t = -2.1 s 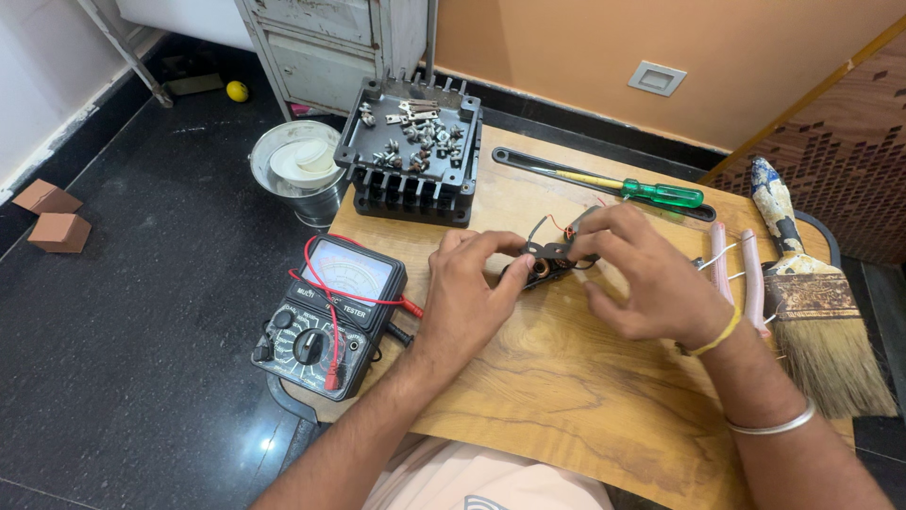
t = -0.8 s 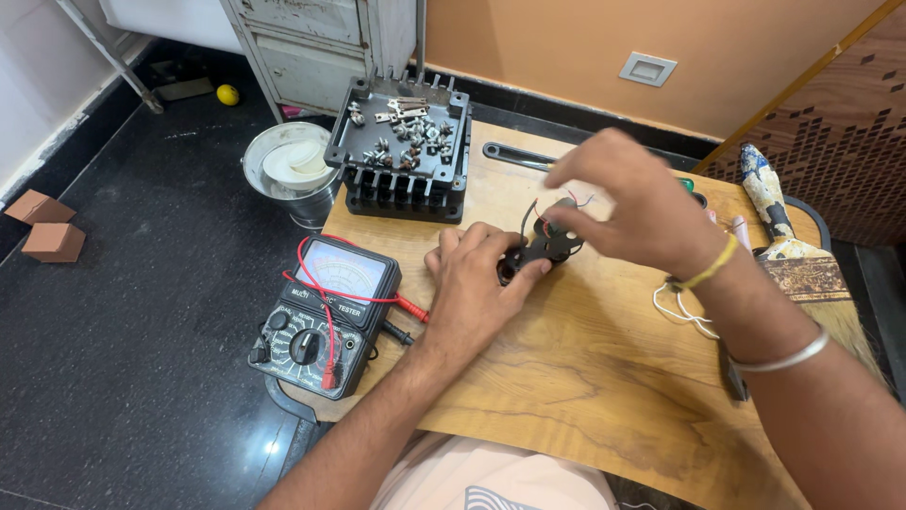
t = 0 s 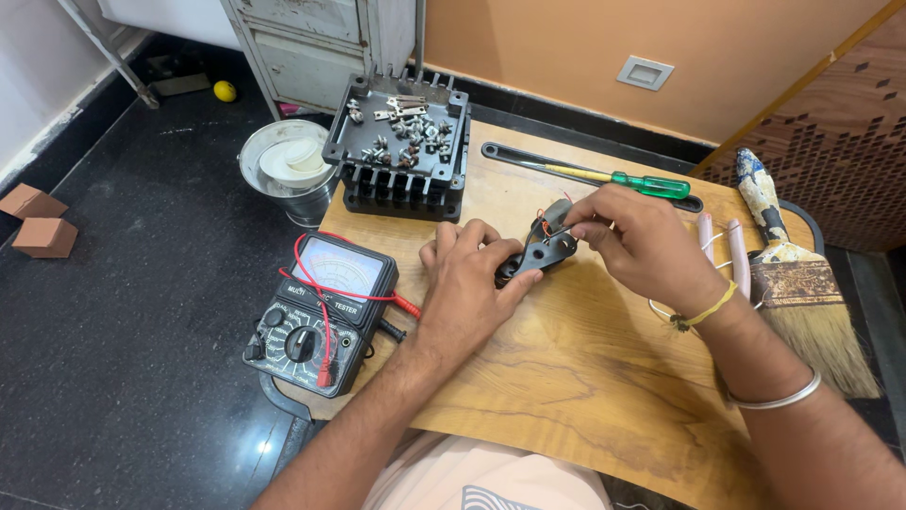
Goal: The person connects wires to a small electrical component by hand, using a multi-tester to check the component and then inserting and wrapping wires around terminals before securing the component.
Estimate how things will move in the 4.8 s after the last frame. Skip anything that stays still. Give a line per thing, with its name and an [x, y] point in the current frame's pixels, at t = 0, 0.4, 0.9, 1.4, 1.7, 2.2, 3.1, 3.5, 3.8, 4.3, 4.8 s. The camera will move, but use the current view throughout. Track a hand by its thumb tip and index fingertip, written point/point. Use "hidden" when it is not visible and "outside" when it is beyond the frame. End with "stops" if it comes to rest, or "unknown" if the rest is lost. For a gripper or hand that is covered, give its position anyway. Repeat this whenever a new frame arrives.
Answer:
black three-ring electrical component: [539, 254] [536, 257] [535, 259] [533, 262] [548, 283] [571, 288] [586, 289] [588, 290] [589, 295] [579, 290] [590, 293]
pink-handled pliers: [726, 269] [726, 269] [726, 269] [726, 269] [726, 269] [726, 269] [751, 297] [816, 299] [894, 248] [741, 243] [780, 222]
left hand: [538, 281]/[521, 256] [531, 287]/[517, 261] [533, 291]/[514, 260] [528, 291]/[509, 264] [542, 305]/[532, 271] [568, 307]/[566, 275] [568, 303]/[567, 273] [575, 307]/[569, 280] stops
right hand: [577, 230]/[571, 222] [571, 258]/[564, 230] [568, 261]/[553, 237] [570, 263]/[555, 243] [591, 293]/[577, 264] [606, 338]/[586, 298] [710, 338]/[763, 313] [769, 344]/[748, 308] [775, 269]/[783, 281] [636, 269]/[678, 236] [654, 252]/[705, 224]

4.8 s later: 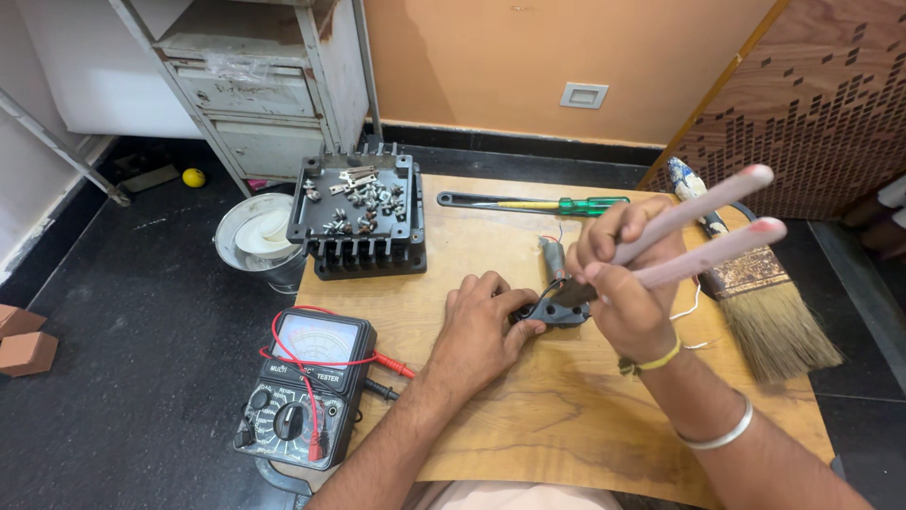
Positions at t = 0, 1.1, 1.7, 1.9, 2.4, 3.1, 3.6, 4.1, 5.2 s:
black three-ring electrical component: [553, 312] [558, 310] [562, 312] [560, 311] [543, 311] [528, 312] [528, 311] [531, 310] [549, 311]
pink-handled pliers: [654, 252] [700, 226] [695, 227] [734, 241] [680, 259] [562, 254] [560, 256] [640, 270] [789, 145]
left hand: [543, 331]/[536, 303] [541, 329]/[535, 301] [542, 330]/[536, 301] [542, 327]/[535, 299] [533, 329]/[517, 298] [536, 330]/[519, 300] [536, 326]/[519, 296] [532, 329]/[528, 292] [529, 332]/[517, 297]
right hand: [592, 271]/[630, 239] [661, 235]/[682, 211] [635, 251]/[661, 219] [672, 259]/[698, 240] [609, 285]/[643, 250] [523, 278]/[541, 234] [522, 288]/[543, 245] [582, 299]/[607, 254] [726, 164]/[765, 140]

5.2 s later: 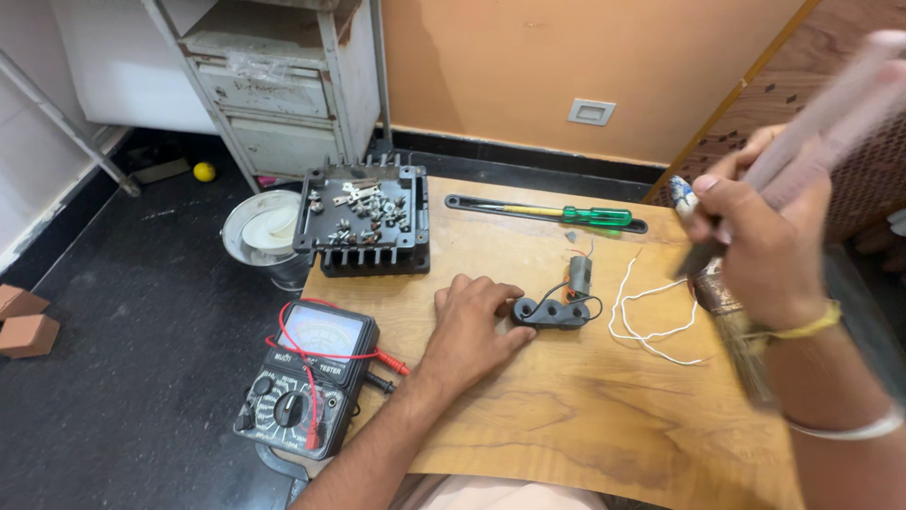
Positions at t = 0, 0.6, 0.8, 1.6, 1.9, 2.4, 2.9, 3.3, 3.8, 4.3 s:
black three-ring electrical component: [551, 313] [548, 306] [536, 305] [534, 292] [534, 292] [534, 292] [534, 292] [534, 292] [534, 292] [542, 296]
gray cylindrical capacitor: [579, 276] [580, 286] [572, 282] [575, 267] [576, 262] [594, 261] [603, 254] [595, 263] [592, 265] [580, 293]
pink-handled pliers: [786, 167] [673, 365] [651, 401] [652, 389] [658, 391] stops
left hand: [529, 336]/[519, 302] [512, 324]/[510, 293] [503, 327]/[494, 296] [583, 286]/[560, 260] [557, 276]/[552, 265] [592, 276]/[582, 245] [608, 283]/[586, 278] [597, 285]/[602, 258] [590, 294]/[585, 209] [500, 322]/[489, 296]
right hand: [726, 182]/[764, 162] [641, 382]/[702, 359] [614, 436]/[638, 372] [620, 420]/[628, 348] [631, 397]/[635, 342] [600, 278]/[595, 241] [618, 258]/[619, 244] [614, 258]/[616, 247] [593, 273]/[586, 255] [591, 295]/[577, 284]

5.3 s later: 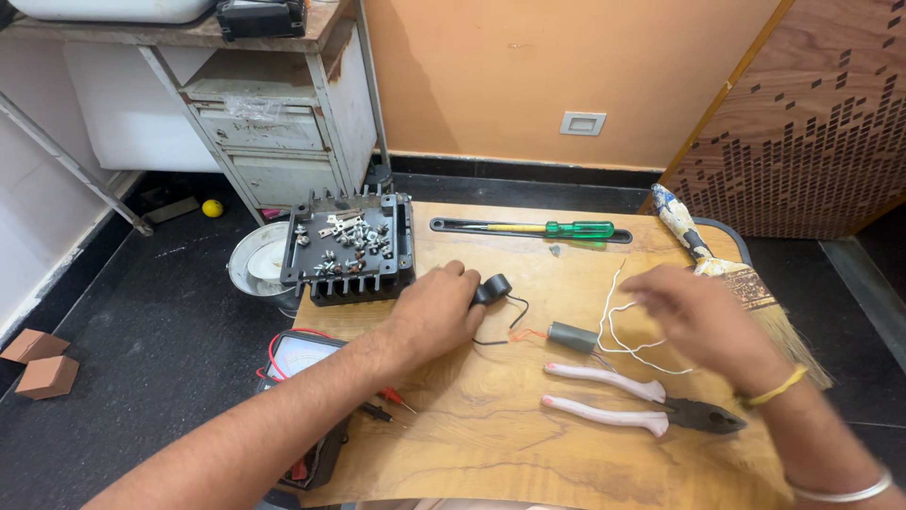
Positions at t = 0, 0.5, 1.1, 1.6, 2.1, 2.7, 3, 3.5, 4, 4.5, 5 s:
black three-ring electrical component: [490, 290] [505, 271] [507, 265] [509, 268] [509, 267] [506, 268] stops
white wire with stripped ends: [603, 323] [597, 318] [598, 313] [584, 304] [595, 295] [523, 236] [512, 237] [504, 213] [519, 224] [613, 201] [607, 255]
left hand: [475, 309]/[465, 294] [496, 284]/[486, 258] [492, 285]/[476, 268] [494, 290]/[485, 265] [493, 279]/[486, 245] [573, 285]/[567, 272] [531, 243]/[548, 257] [506, 213]/[523, 219] [523, 221]/[538, 234] [573, 173]/[591, 189] [579, 239]/[601, 240]
right hand: [622, 312]/[613, 293] [588, 296]/[617, 303] [594, 284]/[610, 288] [583, 262]/[598, 279] [588, 259]/[606, 268] [606, 170]/[589, 185] [612, 184]/[609, 178] [641, 235]/[616, 218] [704, 210]/[674, 209] [763, 185]/[741, 190] [754, 175]/[733, 183]

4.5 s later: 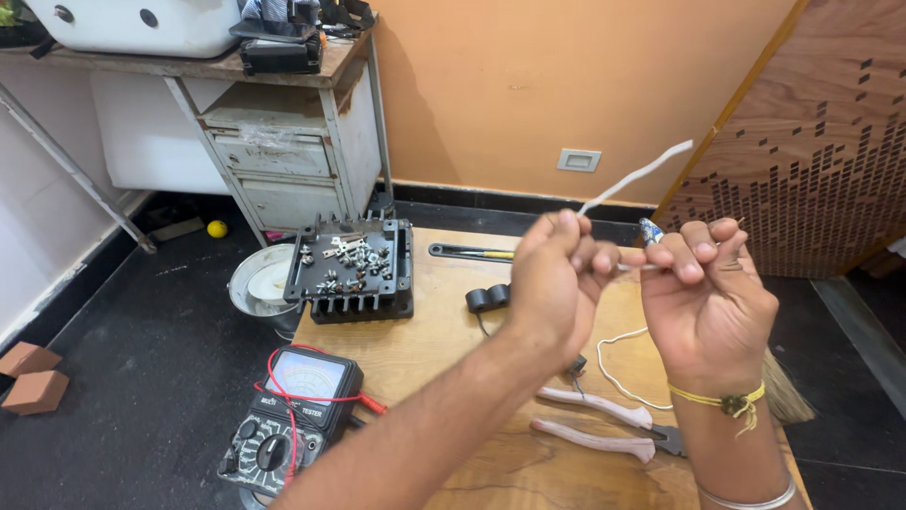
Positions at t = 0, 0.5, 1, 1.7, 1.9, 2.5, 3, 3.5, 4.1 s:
black three-ring electrical component: [490, 297] [490, 297] [490, 297] [490, 297] [490, 297] [491, 306] [496, 312] [486, 313] [506, 333]
white wire with stripped ends: [585, 248] [587, 283] [575, 308] [588, 350] [554, 369] [568, 383] [586, 377] [570, 381] [541, 339]
left hand: [566, 214]/[582, 229] [571, 276]/[592, 278] [559, 303]/[567, 315] [478, 338]/[458, 300] [474, 334]/[451, 295] [486, 319]/[475, 299] [504, 330]/[491, 310] [498, 327]/[486, 302] [515, 341]/[508, 318]
right hand: [741, 232]/[722, 236] [735, 222]/[715, 229] [699, 220]/[682, 227] [619, 287]/[597, 293] [562, 289]/[548, 303] [565, 313]/[565, 333] [583, 307]/[582, 325] [574, 310]/[563, 322] [573, 288]/[560, 296]

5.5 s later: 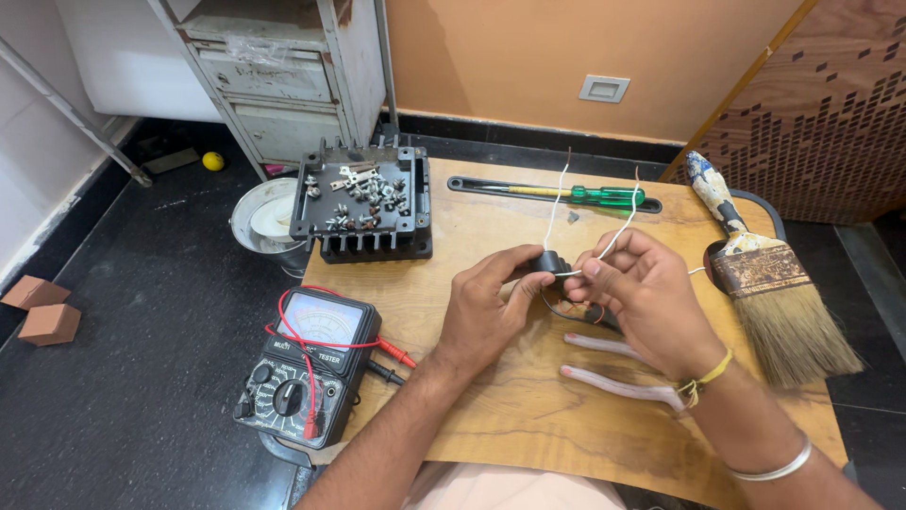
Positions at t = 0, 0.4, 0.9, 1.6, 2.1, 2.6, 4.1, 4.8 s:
black three-ring electrical component: [551, 265] [546, 266] [541, 263] [553, 288] [543, 265] [550, 262] [552, 276] [564, 294]
left hand: [546, 279]/[538, 249] [545, 274]/[534, 250] [549, 277]/[537, 242] [540, 248]/[557, 248] [554, 257]/[559, 249] [567, 269]/[563, 235] [565, 278]/[570, 276] [586, 307]/[576, 289]
right hand: [590, 268]/[593, 259] [575, 285]/[583, 276] [565, 284]/[575, 277] [562, 280]/[567, 270] [563, 273]/[573, 266] [579, 270]/[593, 266] [618, 249]/[617, 257] [587, 260]/[587, 267]

